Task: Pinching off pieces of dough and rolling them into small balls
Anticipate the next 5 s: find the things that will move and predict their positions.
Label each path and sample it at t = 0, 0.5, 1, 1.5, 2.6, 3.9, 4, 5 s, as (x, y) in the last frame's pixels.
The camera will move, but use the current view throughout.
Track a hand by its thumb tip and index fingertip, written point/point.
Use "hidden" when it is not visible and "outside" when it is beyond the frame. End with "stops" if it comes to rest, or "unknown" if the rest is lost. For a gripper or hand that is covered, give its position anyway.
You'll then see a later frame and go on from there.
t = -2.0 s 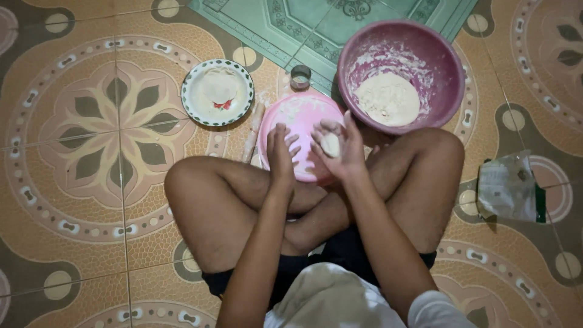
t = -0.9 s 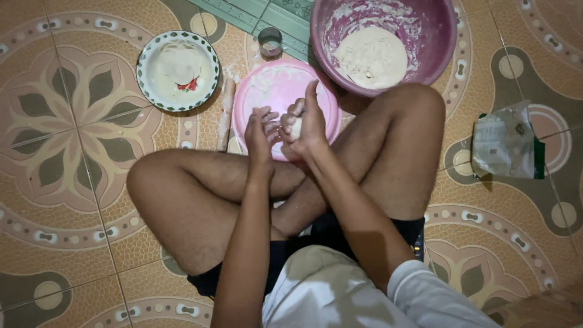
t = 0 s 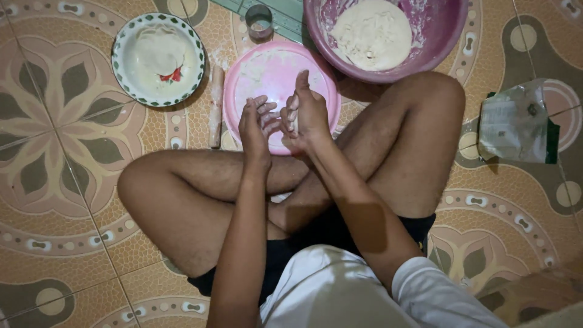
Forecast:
small white dough ball: (293, 116) (292, 102) (280, 92) (310, 84) (303, 71) (320, 92) (303, 89) (301, 80)
right hand: (310, 71)/(296, 108) (309, 66)/(283, 83) (295, 72)/(284, 75) (322, 14)/(316, 77) (315, 42)/(285, 63) (333, 35)/(324, 84) (307, 48)/(297, 72) (303, 54)/(292, 66)

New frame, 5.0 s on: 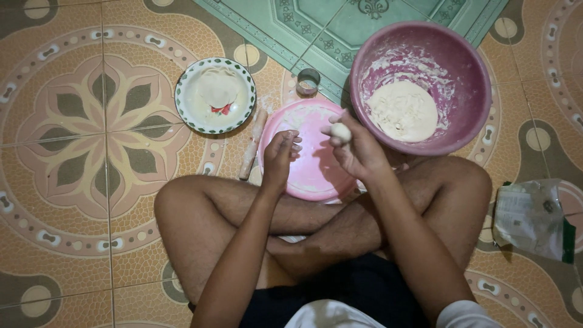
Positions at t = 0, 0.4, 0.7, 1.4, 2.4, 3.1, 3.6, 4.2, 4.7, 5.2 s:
small white dough ball: (341, 133) (356, 146) (332, 135) (355, 150) (336, 130) (343, 131) (357, 146) (341, 138) (338, 132) (356, 144)
right hand: (347, 112)/(334, 120) (374, 103)/(360, 138) (355, 105)/(331, 117) (376, 103)/(362, 141) (348, 114)/(340, 123) (350, 112)/(346, 122) (373, 101)/(359, 133) (358, 104)/(335, 118) (343, 118)/(344, 114) (368, 103)/(360, 140)

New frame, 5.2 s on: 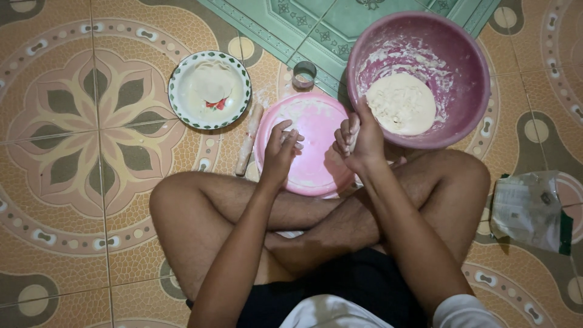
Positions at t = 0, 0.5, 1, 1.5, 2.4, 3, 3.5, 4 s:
small white dough ball: (353, 138) (346, 133) (353, 135) (345, 119) (349, 134) (331, 121) (346, 146) (334, 136)
right hand: (366, 96)/(358, 134) (370, 99)/(337, 113) (367, 102)/(355, 117) (358, 100)/(344, 102) (369, 95)/(343, 110) (336, 109)/(331, 120) (356, 99)/(350, 137) (352, 98)/(321, 115)

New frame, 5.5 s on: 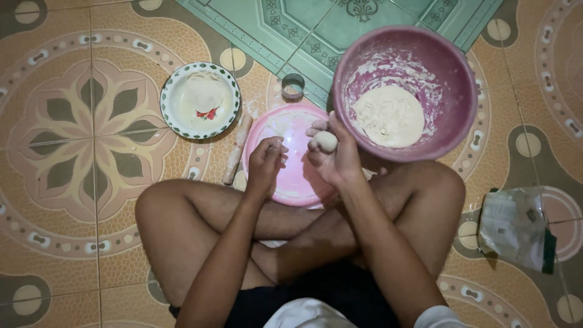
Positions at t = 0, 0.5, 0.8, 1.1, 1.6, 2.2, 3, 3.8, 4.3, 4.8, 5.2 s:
small white dough ball: (325, 141) (328, 150) (316, 141) (310, 145) (334, 146) (359, 155) (336, 174) (324, 174) (331, 176) stops
left hand: (277, 144)/(282, 139) (282, 147)/(286, 143) (281, 146)/(285, 142) (283, 144)/(287, 140) (299, 144)/(303, 148) (306, 190)/(307, 182) (331, 202)/(325, 190) (312, 191)/(316, 183) (314, 200)/(315, 189) (319, 197)/(321, 185) (302, 173)/(301, 164)
right hand: (334, 114)/(319, 124) (345, 110)/(323, 133) (321, 117)/(311, 129) (307, 124)/(305, 129) (353, 111)/(332, 144) (373, 125)/(354, 131) (341, 159)/(332, 156) (332, 160)/(322, 161) (337, 154)/(323, 161) (335, 160)/(326, 159) (344, 151)/(328, 167)

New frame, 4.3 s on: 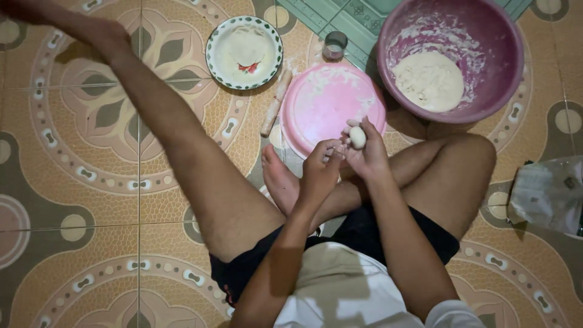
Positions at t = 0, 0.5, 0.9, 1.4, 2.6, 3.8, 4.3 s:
small white dough ball: (357, 138) (358, 138) (355, 140) (345, 135) (362, 138) (366, 132) (365, 138)
left hand: (341, 151)/(343, 142) (346, 148)/(349, 138) (331, 126)/(330, 118) (326, 107)/(329, 103) (326, 129)/(328, 124) (322, 126)/(323, 121) (331, 131)/(333, 126)
right hand: (366, 116)/(352, 121) (364, 121)/(355, 119) (374, 114)/(356, 128) (344, 125)/(343, 115) (372, 112)/(358, 119) (392, 106)/(369, 113) (395, 106)/(377, 131)

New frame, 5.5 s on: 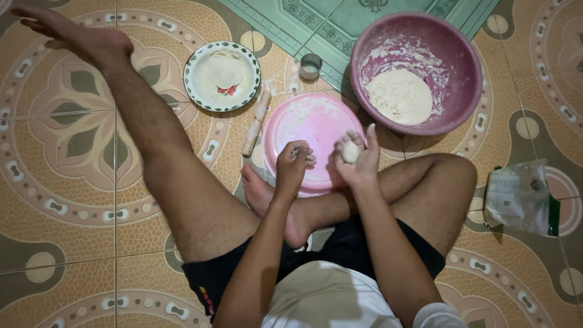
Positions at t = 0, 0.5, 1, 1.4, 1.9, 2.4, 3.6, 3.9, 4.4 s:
small white dough ball: (350, 151) (330, 145) (342, 155) (336, 155) (336, 149) (351, 156) (332, 154) (339, 156) (342, 137)
right hand: (376, 126)/(351, 132) (341, 133)/(324, 128) (362, 124)/(342, 142) (347, 125)/(339, 132) (368, 130)/(346, 135) (370, 129)/(357, 146) (339, 129)/(321, 140) (352, 124)/(328, 138) (351, 124)/(339, 127)

